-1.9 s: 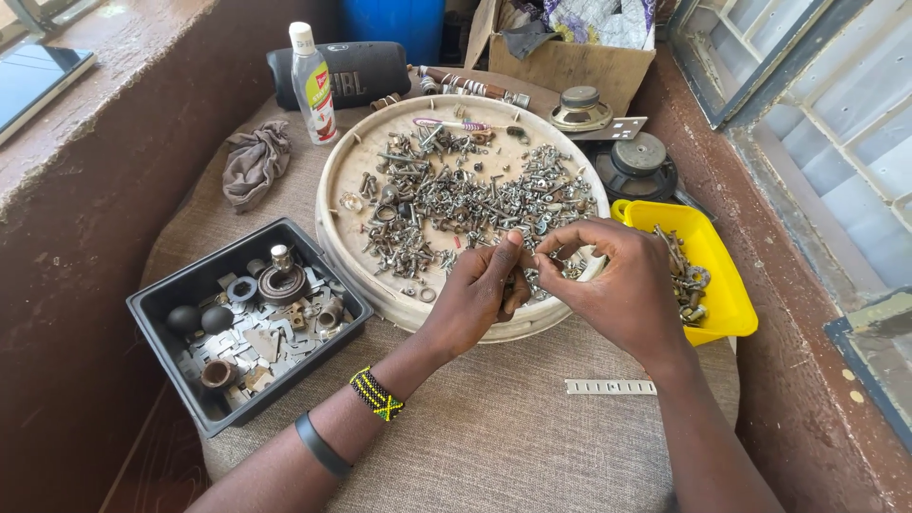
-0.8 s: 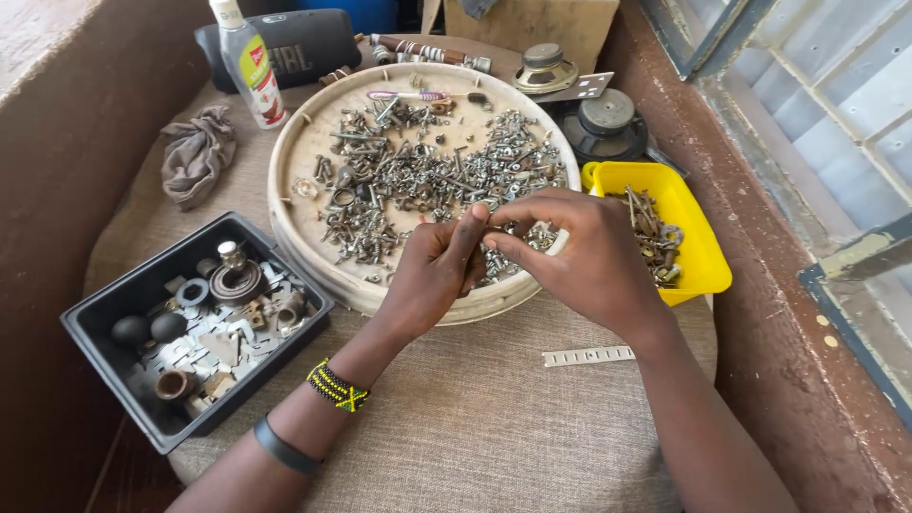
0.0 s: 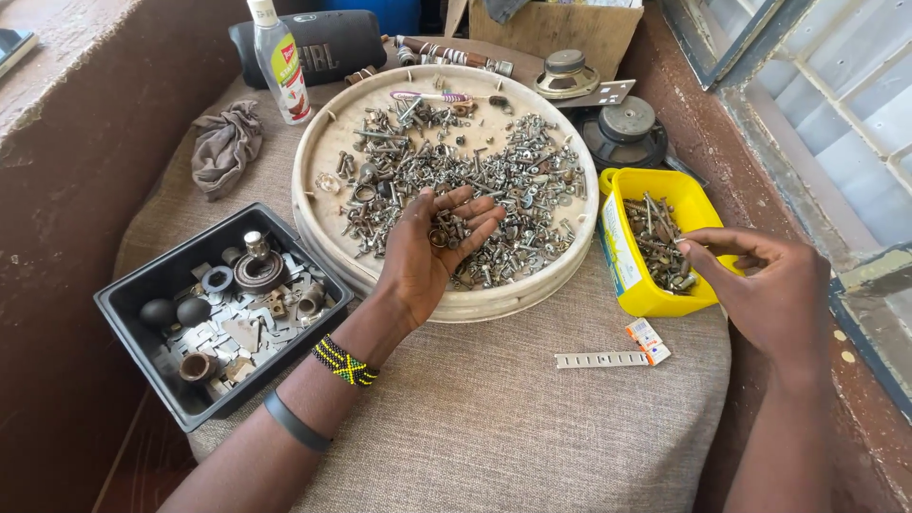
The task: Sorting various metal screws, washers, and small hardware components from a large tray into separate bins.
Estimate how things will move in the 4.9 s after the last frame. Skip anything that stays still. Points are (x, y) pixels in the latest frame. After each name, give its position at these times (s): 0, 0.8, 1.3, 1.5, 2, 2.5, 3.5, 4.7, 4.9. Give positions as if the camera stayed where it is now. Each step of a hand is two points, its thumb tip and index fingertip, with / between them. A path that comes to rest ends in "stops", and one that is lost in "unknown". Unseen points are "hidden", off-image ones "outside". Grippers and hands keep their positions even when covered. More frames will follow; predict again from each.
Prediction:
handful of metal screws: (449, 229) (462, 226) (457, 220) (455, 219) (466, 223) (469, 224) (466, 220) (476, 223) (466, 220)
thin bent metal piece: hidden hidden hidden hidden (465, 208) (494, 173) hidden hidden hidden
short metal screw: hidden hidden hidden hidden hidden hidden hidden (556, 220) (662, 222)
left hand: (427, 188)/(469, 192) (419, 179)/(481, 182) (408, 168)/(479, 177) (413, 176)/(478, 179) (420, 179)/(482, 186) (423, 185)/(485, 187) (427, 180)/(477, 184) (477, 219)/(490, 190) (482, 216)/(489, 193)
right hand: (686, 246)/(690, 238) (457, 245)/(453, 222) (473, 210)/(453, 188) (460, 220)/(450, 201) (476, 221)/(462, 181) (495, 174)/(490, 157) (443, 209)/(436, 194) (556, 226)/(569, 212) (668, 225)/(683, 215)

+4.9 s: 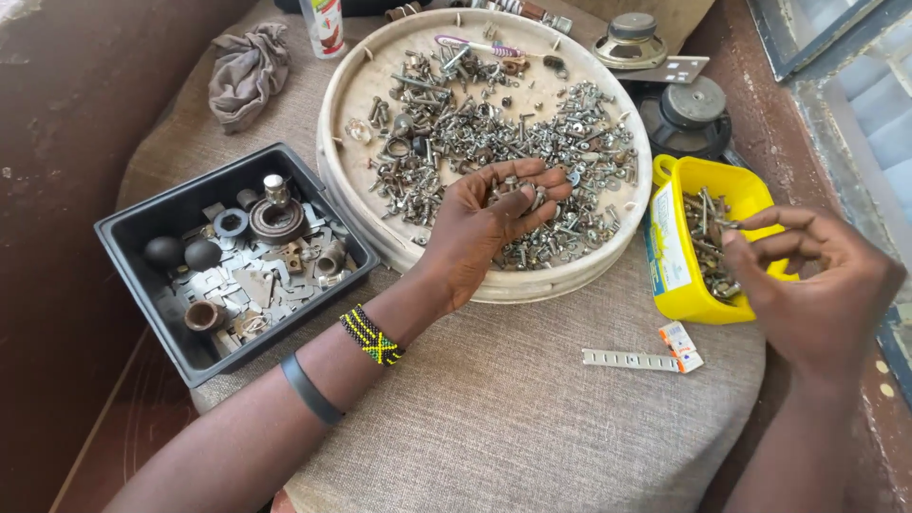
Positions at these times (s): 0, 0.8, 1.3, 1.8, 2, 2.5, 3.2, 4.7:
handful of metal screws: (513, 194) (529, 212) (525, 209) (519, 206) stops
long silver screw: hidden (536, 193) (542, 188) (604, 184) (723, 202) hidden hidden hidden
left hand: (532, 192)/(542, 167) (527, 172)/(563, 179) (520, 164)/(554, 171) (519, 164)/(559, 171) (511, 166)/(548, 168) (518, 165)/(557, 176) (514, 159)/(552, 176) (507, 161)/(553, 179)
right hand: (735, 229)/(754, 220) (543, 207)/(541, 173) (551, 200)/(555, 180) (613, 195)/(620, 178) (733, 217)/(747, 202) (690, 222)/(694, 201) (558, 181)/(562, 168) (580, 231)/(578, 206)

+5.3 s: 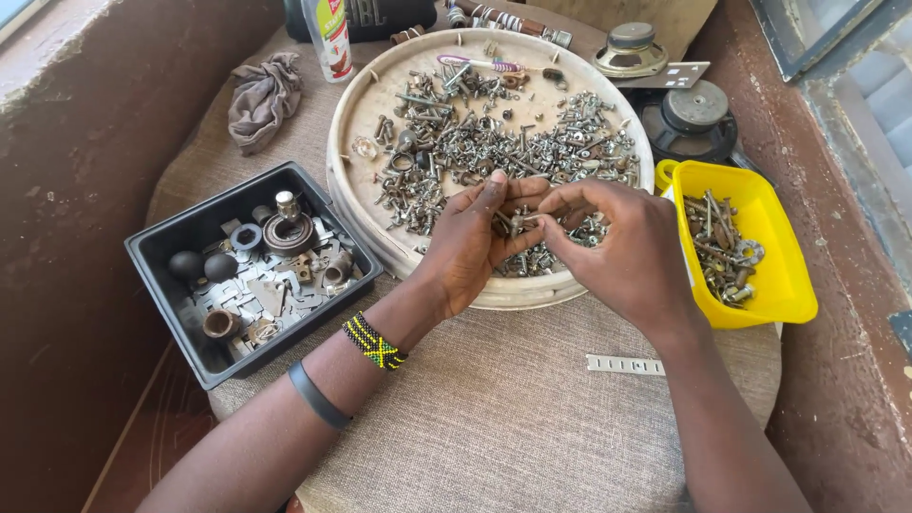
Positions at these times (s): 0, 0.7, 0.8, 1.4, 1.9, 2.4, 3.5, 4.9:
thin silver screw: (529, 217) (694, 209) hidden hidden hidden hidden hidden hidden
dark metal screw: hidden hidden hidden (504, 227) (575, 225) (720, 246) hidden hidden
brownish metal screw: hidden hidden hidden hidden hidden hidden (501, 224) (729, 249)
left hand: (496, 173)/(539, 185) (500, 171)/(547, 183) (496, 169)/(545, 182) (478, 162)/(536, 180) (493, 192)/(536, 173) (511, 186)/(542, 178) (505, 190)/(533, 179) (516, 188)/(554, 188)
right hand: (543, 220)/(544, 214) (693, 219)/(705, 199) (743, 221)/(758, 205) (514, 245)/(507, 203) (573, 236)/(589, 224) (742, 239)/(740, 225) (512, 227)/(509, 217) (734, 256)/(735, 241)

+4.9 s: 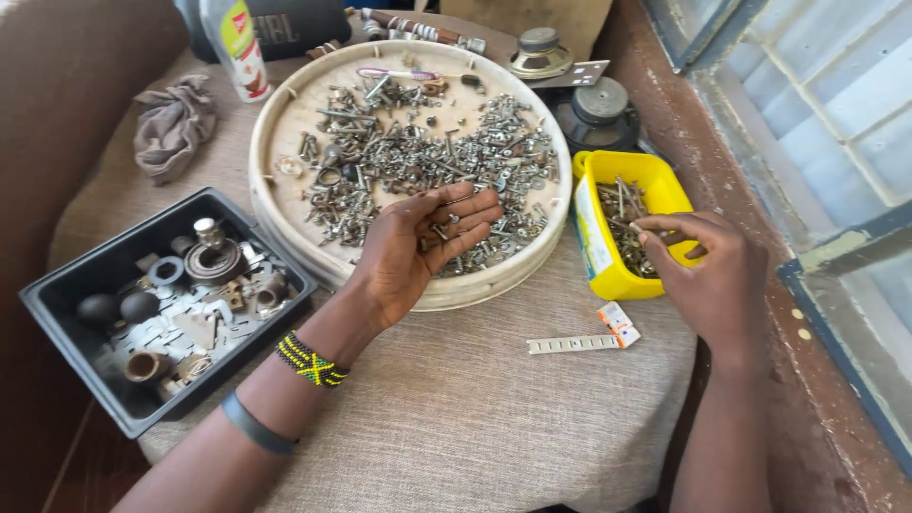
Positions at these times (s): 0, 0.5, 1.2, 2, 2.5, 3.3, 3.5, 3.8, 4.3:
left hand: (437, 194)/(474, 190) (433, 196)/(473, 194) (436, 200)/(471, 195) (439, 195)/(481, 195) (438, 196)/(471, 195) (432, 185)/(476, 194) (429, 180)/(477, 193) (405, 170)/(465, 191) (404, 171)/(468, 190)
right hand: (641, 234)/(640, 220) (459, 239)/(462, 239) (470, 239)/(476, 234) (559, 222)/(558, 204) (462, 228)/(456, 219) (664, 211)/(662, 196) (559, 223)/(556, 203) (440, 212)/(425, 193) (473, 214)/(463, 206)

